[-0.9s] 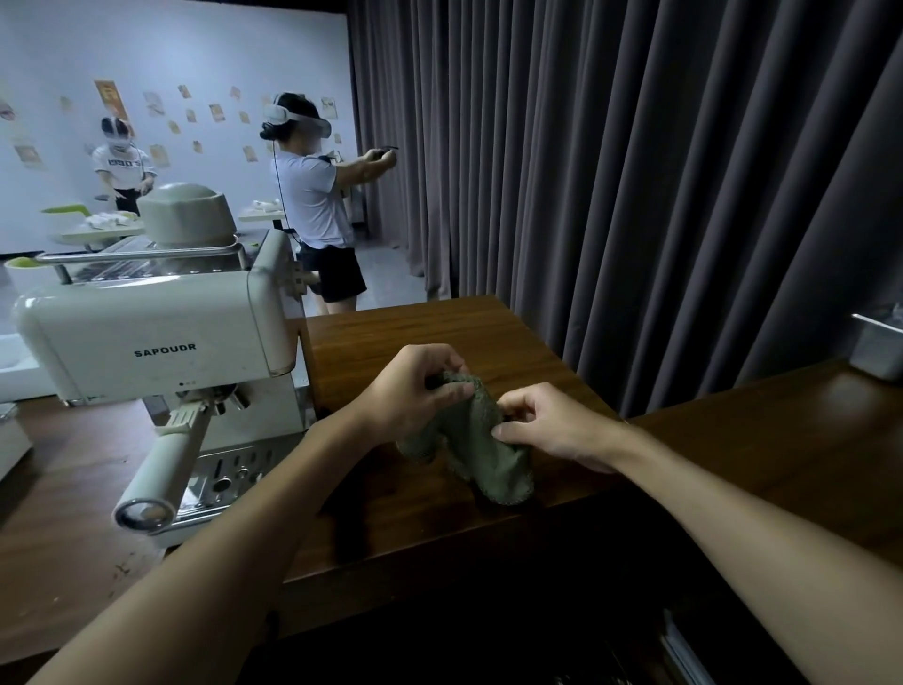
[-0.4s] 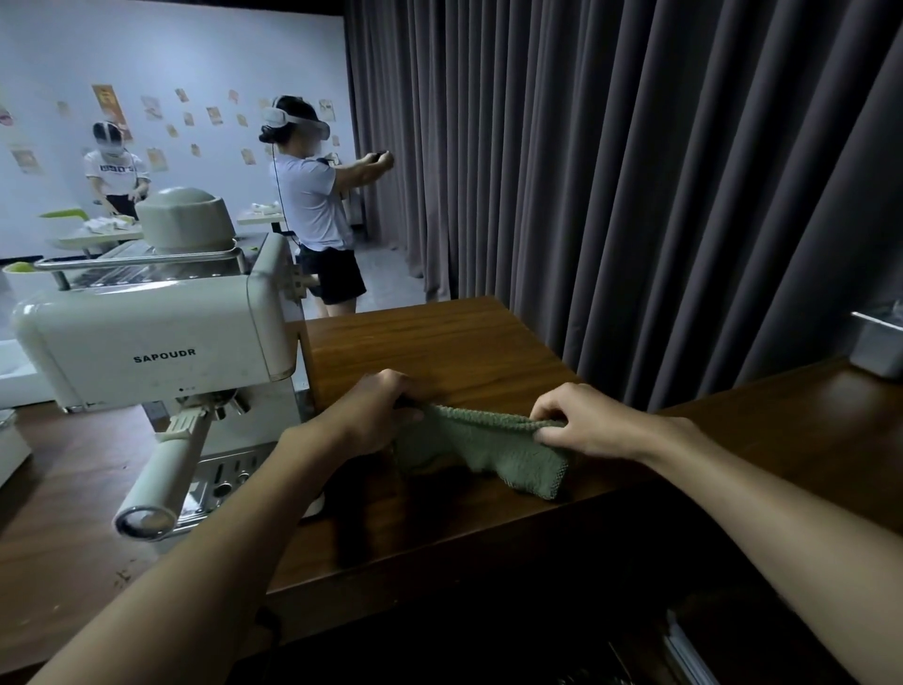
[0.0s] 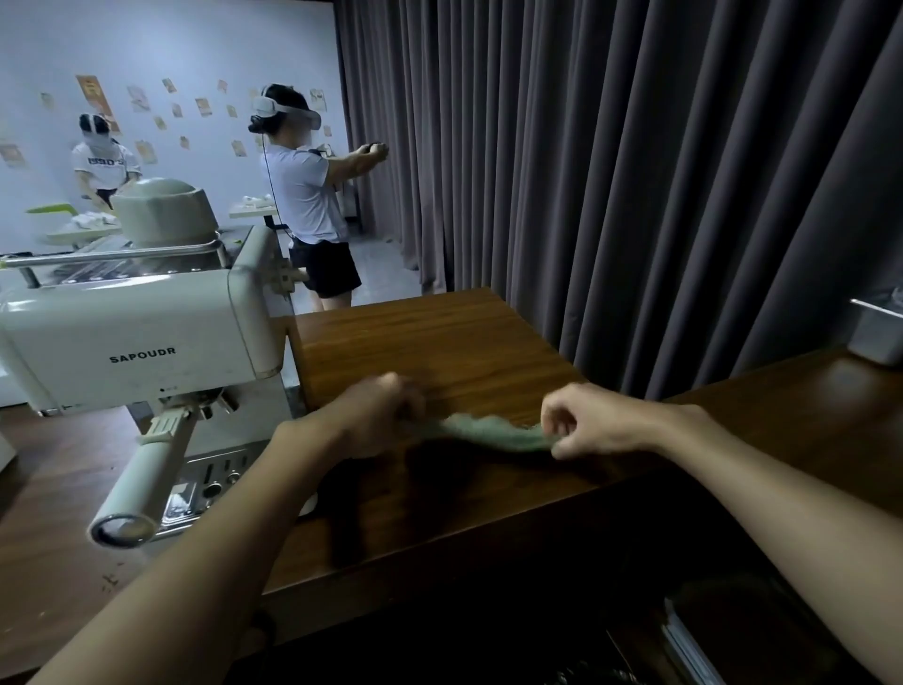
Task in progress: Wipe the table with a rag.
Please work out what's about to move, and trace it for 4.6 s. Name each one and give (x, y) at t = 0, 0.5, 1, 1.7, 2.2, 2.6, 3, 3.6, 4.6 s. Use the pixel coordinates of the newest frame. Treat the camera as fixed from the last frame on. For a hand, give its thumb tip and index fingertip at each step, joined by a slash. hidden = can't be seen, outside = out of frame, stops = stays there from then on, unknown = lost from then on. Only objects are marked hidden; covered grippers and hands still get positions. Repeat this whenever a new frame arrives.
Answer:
green rag: (483, 431) (490, 462) (488, 468) (466, 455) (459, 478) (459, 472) (482, 438) (473, 451) (431, 496)
left hand: (411, 427)/(422, 420) (460, 478)/(466, 449) (492, 470)/(500, 436) (488, 470)/(479, 451) (476, 425)/(470, 409) (465, 403)/(471, 398) (480, 388)/(489, 379) (443, 453)/(464, 450) (422, 515)/(409, 475)
right hand: (550, 454)/(545, 441) (551, 448)/(540, 428) (536, 440)/(535, 431) (492, 428)/(489, 405) (507, 421)/(516, 410) (513, 402)/(510, 399) (534, 392)/(528, 384) (479, 464)/(483, 458) (444, 503)/(433, 465)

